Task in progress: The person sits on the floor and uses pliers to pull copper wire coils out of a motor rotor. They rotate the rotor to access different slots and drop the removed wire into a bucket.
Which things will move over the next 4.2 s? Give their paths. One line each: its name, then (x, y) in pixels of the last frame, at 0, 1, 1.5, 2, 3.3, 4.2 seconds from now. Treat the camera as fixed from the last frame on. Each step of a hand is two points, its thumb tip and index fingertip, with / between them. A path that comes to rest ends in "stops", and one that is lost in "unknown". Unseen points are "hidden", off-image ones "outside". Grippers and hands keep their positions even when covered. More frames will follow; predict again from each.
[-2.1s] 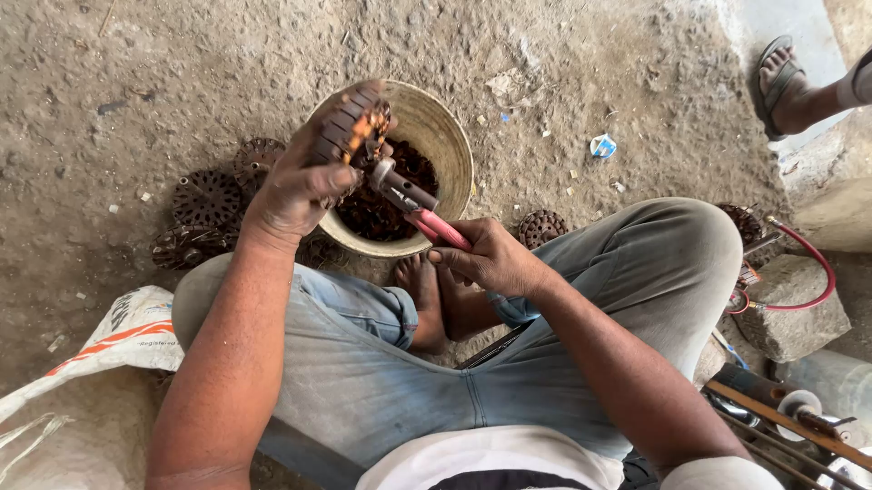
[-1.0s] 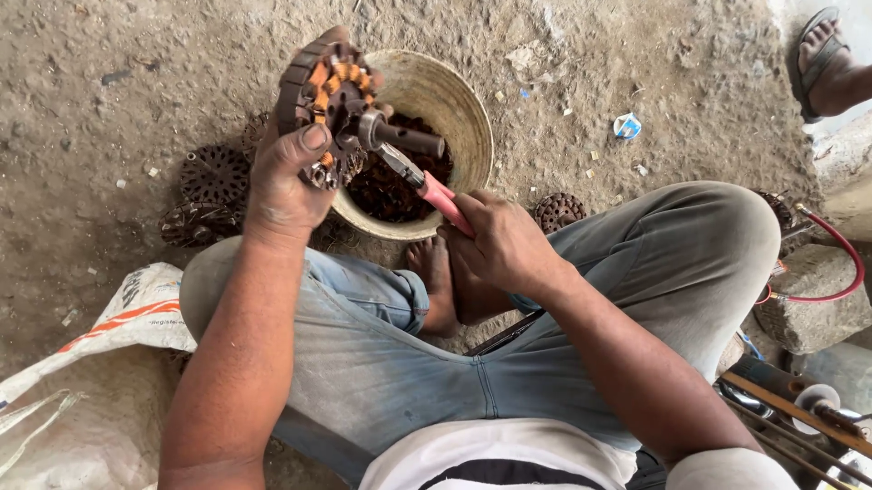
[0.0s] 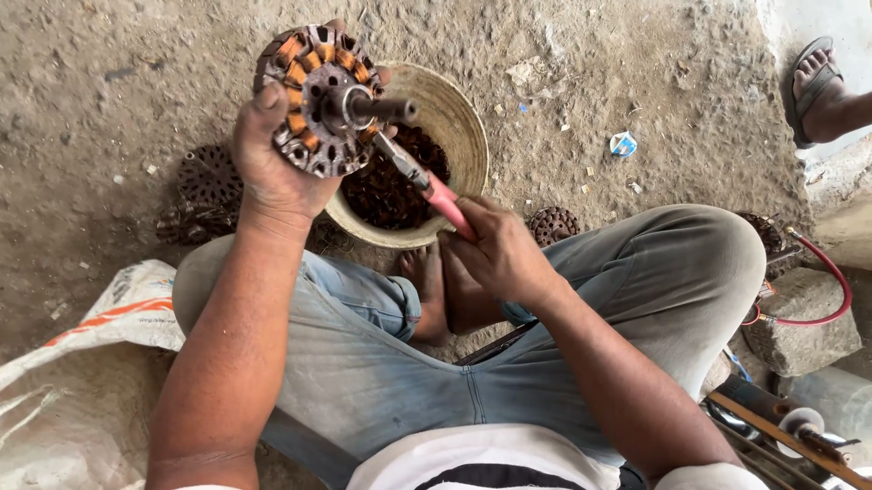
round motor rotor with shaft: (322, 101) (300, 112) (315, 131) (335, 109) (302, 94) (319, 82)
pink-handled pliers: (431, 188) (408, 220) (416, 224) (418, 197) (439, 179) (421, 189)
left hand: (279, 95)/(332, 39) (209, 113)/(309, 39) (232, 130)/(351, 48) (286, 115)/(345, 45) (251, 64)/(307, 37) (252, 69)/(307, 42)
right hand: (445, 239)/(447, 213) (438, 285)/(408, 270) (459, 254)/(427, 274) (422, 241)/(425, 225) (457, 229)/(446, 187) (430, 240)/(417, 226)

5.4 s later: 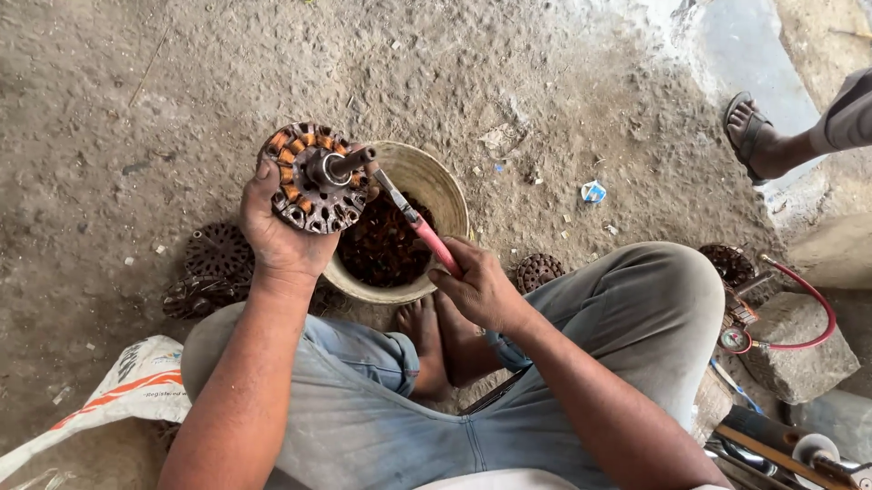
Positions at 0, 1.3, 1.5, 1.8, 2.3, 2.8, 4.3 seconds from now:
round motor rotor with shaft: (316, 177) (316, 174) (326, 184) (319, 182) (330, 185) (326, 182) (299, 185)
pink-handled pliers: (420, 226) (407, 242) (412, 252) (405, 262) (402, 270) (405, 252) (417, 238)
copper wire coil: hidden hidden hidden hidden (367, 204) (356, 202) (373, 182)
left hand: (269, 167)/(310, 131) (294, 190)/(313, 119) (304, 195)/(321, 110) (283, 199)/(308, 101) (313, 165)/(329, 126) (317, 177)/(300, 120) (249, 170)/(275, 141)
right hand: (432, 274)/(433, 253) (423, 293)/(420, 277) (427, 296)/(425, 276) (426, 316)/(422, 307) (403, 320)/(403, 302) (417, 295)/(417, 255) (422, 280)/(426, 259)

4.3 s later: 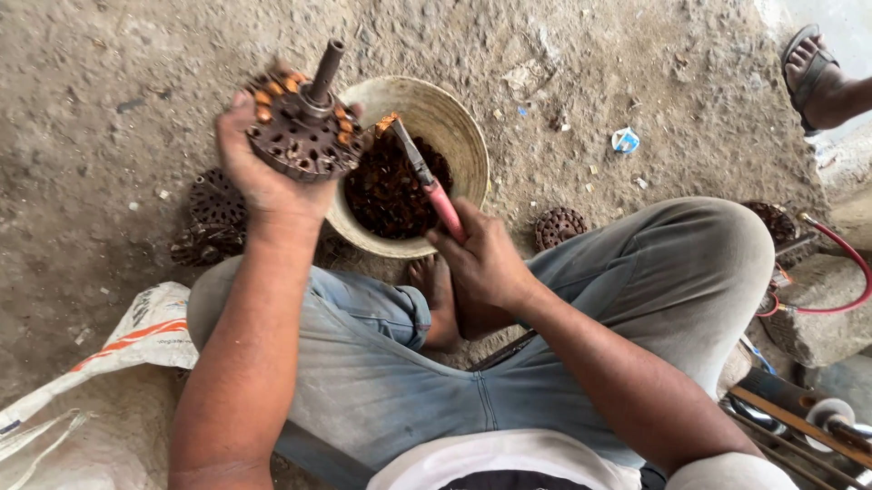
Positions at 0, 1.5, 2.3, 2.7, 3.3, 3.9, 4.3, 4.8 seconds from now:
round motor rotor with shaft: (302, 122) (382, 147) (321, 132) (324, 134) (314, 120) (302, 111) (308, 115) (331, 123)
pink-handled pliers: (432, 188) (425, 218) (418, 202) (420, 231) (428, 217) (430, 220) (430, 211) (419, 209)
copper wire coil: hidden hidden (382, 145) (368, 156) (408, 165) hidden hidden hidden
left hand: (245, 101)/(274, 69) (394, 178)/(394, 92) (280, 111)/(304, 78) (249, 117)/(318, 49) (239, 96)/(294, 58) (236, 93)/(302, 63) (241, 96)/(305, 67) (307, 116)/(330, 51)
right hand: (436, 234)/(441, 211) (430, 261)/(434, 238) (425, 253)/(432, 237) (436, 289)/(450, 306) (420, 260)/(431, 273) (430, 261)/(422, 262) (437, 267)/(417, 257) (444, 265)/(427, 230)

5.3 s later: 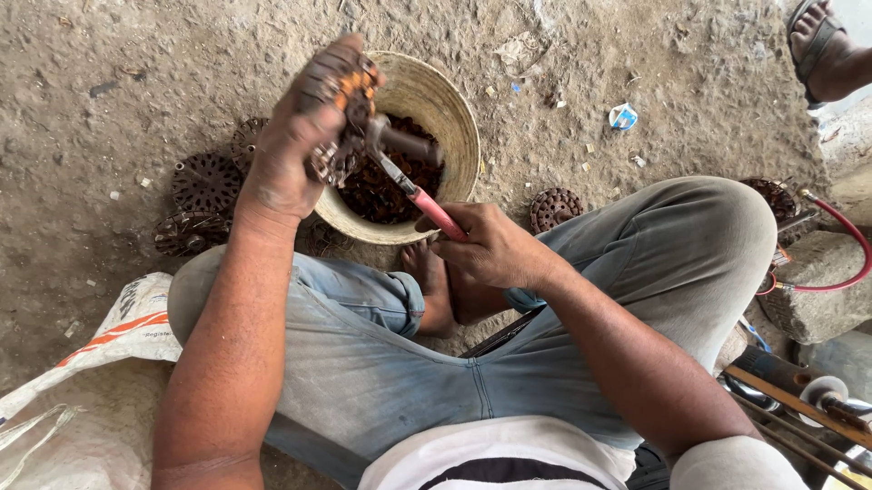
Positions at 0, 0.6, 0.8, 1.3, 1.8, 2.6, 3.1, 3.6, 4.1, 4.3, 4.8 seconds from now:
round motor rotor with shaft: (343, 118) (319, 110) (314, 104) (315, 100) (334, 102) (324, 114) (299, 111) (321, 108) (333, 98) (333, 110) (335, 112)
pink-handled pliers: (418, 197) (422, 196) (422, 194) (427, 177) (431, 185) (422, 248) (415, 229) (414, 222) (429, 191) (428, 205) (417, 222)
left hand: (335, 119)/(350, 36) (272, 104)/(347, 39) (249, 96)/(333, 33) (259, 92)/(322, 36) (295, 119)/(335, 38) (272, 122)/(333, 67) (258, 158)/(341, 55) (264, 102)/(349, 55) (288, 98)/(331, 82) (297, 105)/(349, 87) (310, 111)/(352, 94)
right hand: (437, 248)/(437, 233) (435, 242)/(438, 228) (426, 245)/(438, 237) (430, 204)/(436, 183) (439, 218)/(450, 195) (447, 317)/(410, 304) (426, 281)/(399, 266) (409, 276)/(407, 265) (432, 208)/(450, 192) (429, 239)/(441, 215) (412, 264)/(416, 260)

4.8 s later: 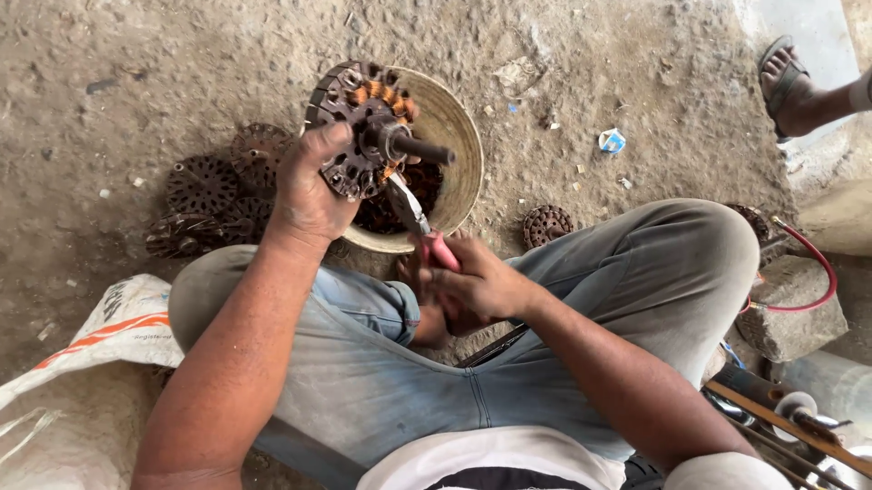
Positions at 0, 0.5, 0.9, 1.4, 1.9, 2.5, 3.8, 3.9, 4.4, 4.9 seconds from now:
round motor rotor with shaft: (361, 131) (350, 122) (387, 163) (370, 144) (385, 145) (373, 128) (359, 123) (354, 121) (319, 108) (327, 105)
pink-handled pliers: (426, 237) (418, 231) (434, 256) (418, 243) (430, 248) (442, 210) (423, 234) (423, 238) (421, 204) (429, 188)
left hand: (340, 129)/(376, 115) (307, 128)/(381, 87) (361, 183)/(392, 124) (306, 140)/(386, 92) (347, 130)/(391, 116) (343, 129)/(379, 103) (330, 107)/(367, 97) (324, 104)/(350, 89) (278, 97)/(320, 64) (298, 109)/(335, 71)
right hand: (421, 277)/(423, 274) (437, 290)/(400, 262) (435, 293)/(423, 281) (429, 290)/(398, 282) (413, 283)/(416, 282) (447, 223)/(462, 216) (426, 284)/(418, 277) (424, 281)/(418, 273) (436, 243)/(455, 230) (438, 235)/(445, 228)

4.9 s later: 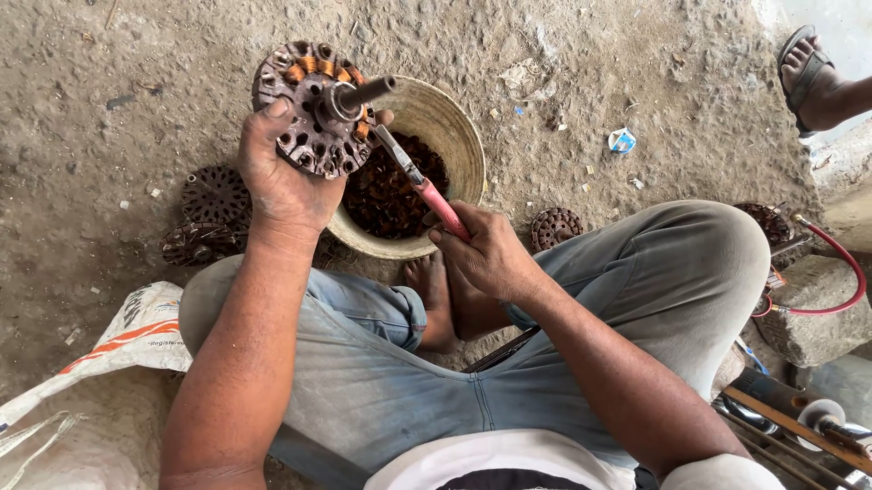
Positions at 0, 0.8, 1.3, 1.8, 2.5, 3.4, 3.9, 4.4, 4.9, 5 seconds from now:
round motor rotor with shaft: (313, 109) (330, 117) (318, 124) (333, 121) (327, 121) (340, 130) (370, 116) (338, 136) (324, 150) (355, 147)
pink-handled pliers: (424, 188) (426, 212) (414, 224) (411, 219) (420, 189) (410, 243) (423, 215) (417, 206) (410, 282) (409, 275)
copper wire coil: hidden hidden hidden hidden hidden hidden hidden (372, 154) (347, 221) (343, 211)
left hand: (283, 115)/(321, 74) (263, 119)/(327, 72) (257, 150)/(321, 52) (292, 100)/(332, 53) (327, 109)/(311, 75) (296, 118)/(347, 95) (408, 171)/(341, 48) (335, 107)/(295, 88) (246, 128)/(354, 84) (268, 120)/(360, 90)
right hand: (434, 234)/(441, 227) (438, 268)/(438, 243) (437, 285)/(428, 275) (414, 272)/(418, 262) (434, 234)/(438, 202) (434, 318)/(407, 311) (439, 284)/(429, 265) (436, 244)/(435, 236) (445, 364)/(439, 367) (440, 358)/(430, 356)

